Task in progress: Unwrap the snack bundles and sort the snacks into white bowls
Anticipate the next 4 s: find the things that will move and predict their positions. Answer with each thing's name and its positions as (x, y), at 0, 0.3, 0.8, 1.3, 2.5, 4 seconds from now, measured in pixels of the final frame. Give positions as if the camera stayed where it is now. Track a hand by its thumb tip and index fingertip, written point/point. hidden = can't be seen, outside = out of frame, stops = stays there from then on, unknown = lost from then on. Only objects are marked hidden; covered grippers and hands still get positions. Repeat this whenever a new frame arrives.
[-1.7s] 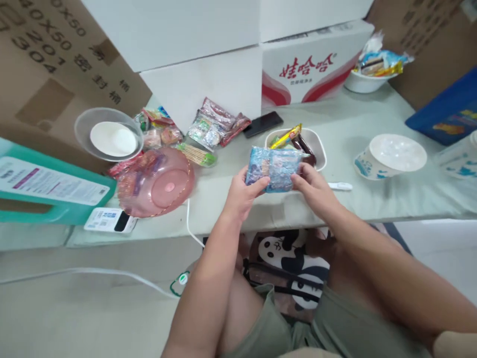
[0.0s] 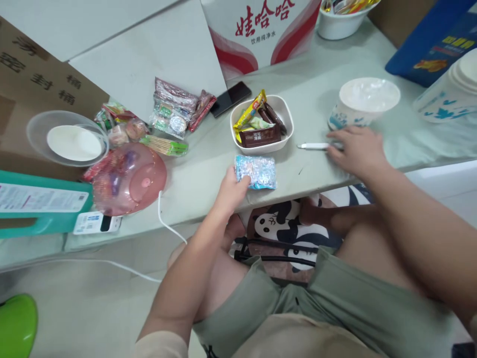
white utility knife: (322, 146) (331, 143) stops
left hand: (250, 179)/(245, 169) (252, 177)/(244, 167) (247, 171)/(245, 177) (252, 189)/(249, 174) (242, 170)/(243, 175) (237, 162)/(234, 173)
right hand: (324, 148)/(323, 144) (277, 175)/(272, 158) (272, 176)/(263, 161) (276, 171)/(267, 164) (273, 166)/(270, 168) (269, 171)/(266, 174)

